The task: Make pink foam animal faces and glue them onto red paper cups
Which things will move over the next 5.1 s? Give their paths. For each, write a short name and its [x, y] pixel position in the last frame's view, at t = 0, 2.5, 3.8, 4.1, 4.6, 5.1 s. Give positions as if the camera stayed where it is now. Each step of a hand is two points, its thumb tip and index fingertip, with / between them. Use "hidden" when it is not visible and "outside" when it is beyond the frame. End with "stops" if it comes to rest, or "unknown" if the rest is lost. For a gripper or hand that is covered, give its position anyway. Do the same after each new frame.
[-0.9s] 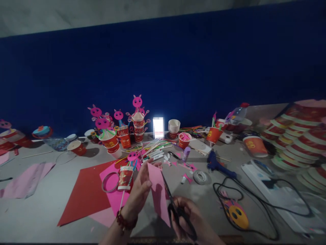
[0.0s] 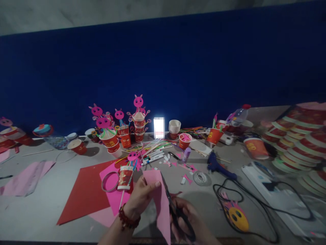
black-handled scissors: [173, 207] [173, 207] [186, 196] [187, 195] [185, 200] [185, 200]
light pink craft sheet: [160, 199] [162, 198] [163, 201] [164, 200] [162, 197] [154, 187]
left hand: [161, 182]/[162, 181] [161, 185]/[163, 183] [165, 216]/[166, 190] [156, 187]/[155, 174] [154, 183]/[156, 177] [139, 176]/[138, 167]
right hand: [177, 216]/[173, 216] [172, 216]/[175, 215] [195, 203]/[194, 202] [193, 203]/[194, 201] [174, 210]/[168, 198] [173, 194]/[166, 191]

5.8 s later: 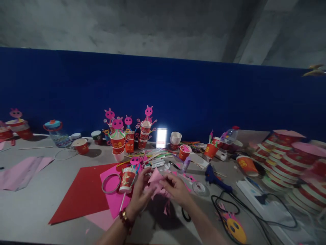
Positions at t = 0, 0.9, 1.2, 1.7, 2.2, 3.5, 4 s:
black-handled scissors: [184, 210] [184, 210] [186, 200] [190, 205] [174, 210] [179, 209] [180, 208]
light pink craft sheet: [157, 184] [166, 194] [164, 181] [161, 179] [163, 180] [169, 184] [170, 189]
left hand: [152, 182]/[150, 168] [161, 191]/[159, 191] [155, 179]/[154, 171] [156, 177]/[152, 173] [160, 179]/[156, 173] [168, 184]/[164, 174] [170, 189]/[167, 178]
right hand: [159, 180]/[159, 184] [178, 179]/[175, 178] [190, 208]/[192, 209] [188, 207]/[188, 211] [175, 214]/[173, 215] [177, 211]/[182, 219] [178, 209]/[184, 220]

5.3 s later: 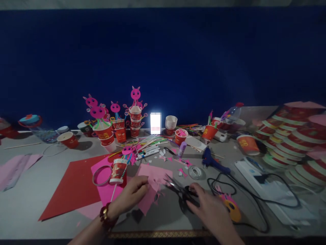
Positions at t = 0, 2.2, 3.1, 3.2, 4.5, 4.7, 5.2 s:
light pink craft sheet: [149, 189] [140, 192] [155, 180] stops
jagged light pink scraps: [160, 188] [154, 187] [157, 159] [157, 159] [175, 131] stops
left hand: [149, 183]/[144, 192] [136, 186]/[135, 191] [143, 190]/[149, 191] [143, 190]/[149, 191] [145, 186]/[150, 190] stops
right hand: [190, 199]/[189, 191] [162, 185]/[157, 186] [161, 156]/[158, 157] [161, 156]/[158, 157] [174, 138]/[175, 136] [175, 136]/[174, 133] [192, 138]/[192, 141]

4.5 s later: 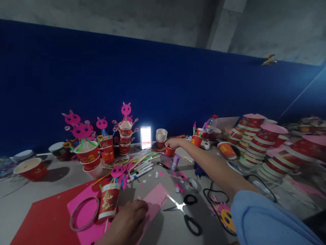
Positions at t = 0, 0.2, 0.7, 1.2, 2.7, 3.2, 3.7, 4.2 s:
black-handled scissors: [182, 208] [182, 208] [182, 208] [181, 200] [193, 202] stops
light pink craft sheet: [153, 203] [153, 203] [153, 203] [151, 204] [155, 193] stops
left hand: [145, 217]/[150, 220] [144, 217]/[150, 220] [143, 217]/[150, 218] [147, 214]/[151, 215] [153, 193]/[154, 200] [156, 195]/[159, 198] [158, 194]/[160, 198] [157, 193]/[159, 201]
right hand: [167, 151]/[166, 149] [167, 150]/[166, 146] [185, 151]/[184, 153] [191, 211]/[180, 203] [164, 197]/[161, 198] [161, 196]/[163, 200] stops

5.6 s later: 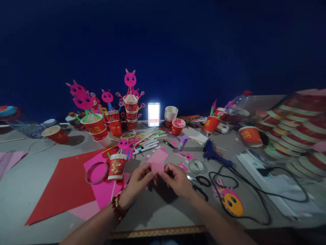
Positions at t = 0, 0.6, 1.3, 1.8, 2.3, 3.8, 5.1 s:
black-handled scissors: [195, 182] [193, 182] [177, 179] [167, 177] [158, 176] [160, 177] [160, 178]
light pink craft sheet: [157, 168] [153, 167] [147, 165] [143, 160] [145, 159] [147, 163] [147, 166]
left hand: [157, 170]/[157, 175] [155, 168]/[154, 173] [149, 167]/[152, 167] [145, 161]/[147, 161] [147, 161]/[150, 160] [147, 163]/[148, 170] [146, 163]/[144, 170]
right hand: [159, 171]/[164, 178] [207, 192]/[199, 184] [177, 187]/[178, 186] unknown

